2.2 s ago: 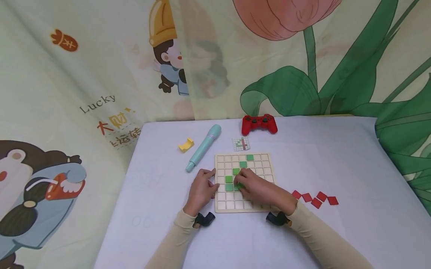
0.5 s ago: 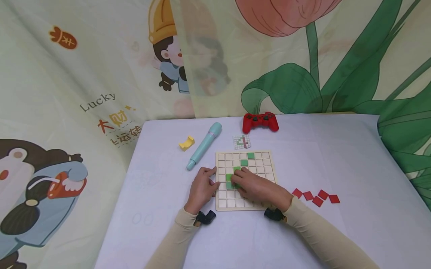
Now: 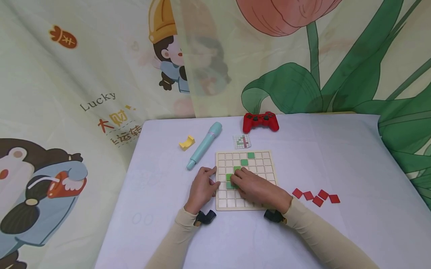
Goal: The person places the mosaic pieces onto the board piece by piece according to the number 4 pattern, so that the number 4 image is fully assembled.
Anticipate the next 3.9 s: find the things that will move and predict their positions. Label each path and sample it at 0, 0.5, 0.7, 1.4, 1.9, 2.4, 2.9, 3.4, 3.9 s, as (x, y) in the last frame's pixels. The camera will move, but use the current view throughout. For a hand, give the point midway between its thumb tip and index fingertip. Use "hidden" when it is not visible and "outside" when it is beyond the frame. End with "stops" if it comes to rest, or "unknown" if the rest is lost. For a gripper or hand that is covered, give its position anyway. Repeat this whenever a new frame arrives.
green square mosaic tile: (236, 184) (237, 185) (238, 185) (238, 184) (241, 180) (244, 177) (235, 183) stops
right hand: (233, 189) (236, 187) (238, 186) (239, 186) (247, 186) (243, 182) (231, 186) stops

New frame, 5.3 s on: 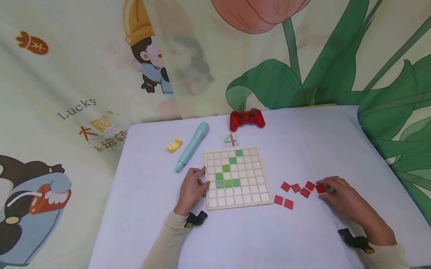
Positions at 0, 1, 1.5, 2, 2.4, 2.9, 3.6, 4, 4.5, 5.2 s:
red square mosaic tile: (321, 189) (295, 173) (247, 153) (238, 156) (239, 158) stops
red square mosaic tile: (279, 200) (279, 200) (279, 200) (279, 200) (279, 200) (279, 200) (279, 200) (279, 200) (279, 194) (247, 162)
right hand: (319, 192) (291, 178) (245, 157) (235, 160) (236, 162) (238, 162) (262, 147) (276, 196) (274, 198) (244, 167)

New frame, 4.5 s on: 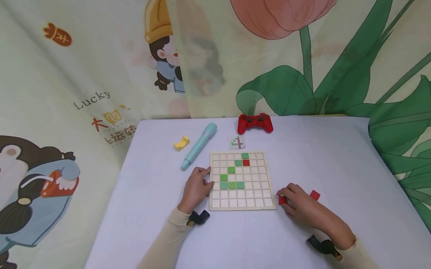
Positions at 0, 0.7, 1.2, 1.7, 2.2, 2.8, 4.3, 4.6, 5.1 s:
red square mosaic tile: (283, 200) (252, 165) (244, 168) stops
red square mosaic tile: (292, 211) (292, 211) (292, 211) (292, 211) (292, 211) (292, 211) (272, 185) (253, 175) (244, 175)
right hand: (278, 204) (249, 170) (241, 173) (242, 173) (244, 174) (251, 168) (268, 191) (250, 181) (242, 180)

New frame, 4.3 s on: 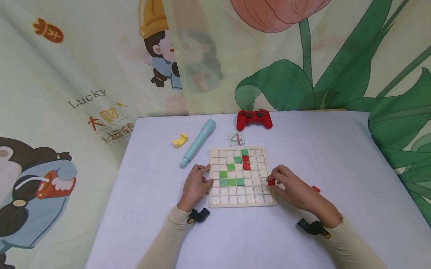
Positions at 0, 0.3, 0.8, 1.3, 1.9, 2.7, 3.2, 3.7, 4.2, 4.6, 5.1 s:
red square mosaic tile: (271, 182) (252, 172) (244, 172) (245, 173) stops
red square mosaic tile: (316, 189) (316, 189) (316, 189) (316, 189) (316, 189) (316, 189) (316, 190) (307, 182) (257, 176) (245, 180) (245, 180)
right hand: (268, 188) (250, 178) (241, 177) (243, 179) (245, 180) (315, 188) (313, 196) (303, 189) (256, 182) (243, 184) (243, 187)

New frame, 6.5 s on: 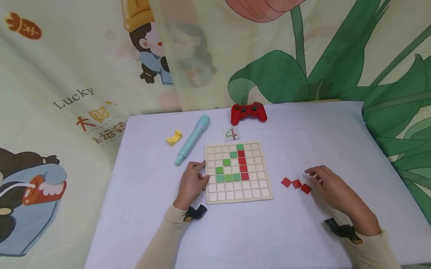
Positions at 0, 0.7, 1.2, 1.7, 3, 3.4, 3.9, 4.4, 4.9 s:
red square mosaic tile: (306, 188) (306, 185) (258, 179) (240, 184) (246, 184) stops
red square mosaic tile: (296, 184) (296, 184) (296, 184) (296, 184) (296, 184) (296, 184) (297, 184) (283, 179) (246, 187)
right hand: (304, 179) (302, 189) (255, 185) (238, 190) (245, 188) (290, 176) (295, 187) (278, 183) (243, 192)

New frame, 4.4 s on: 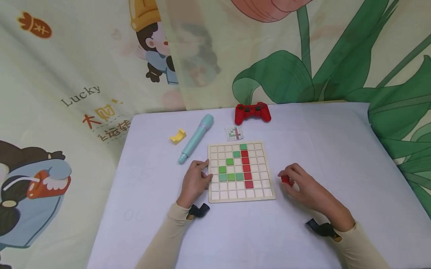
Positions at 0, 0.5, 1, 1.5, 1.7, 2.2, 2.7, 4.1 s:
red square mosaic tile: (286, 179) (249, 187) (247, 192) stops
right hand: (281, 183) (246, 192) (244, 197) (246, 197) (246, 197) (247, 196) (247, 197) (284, 185)

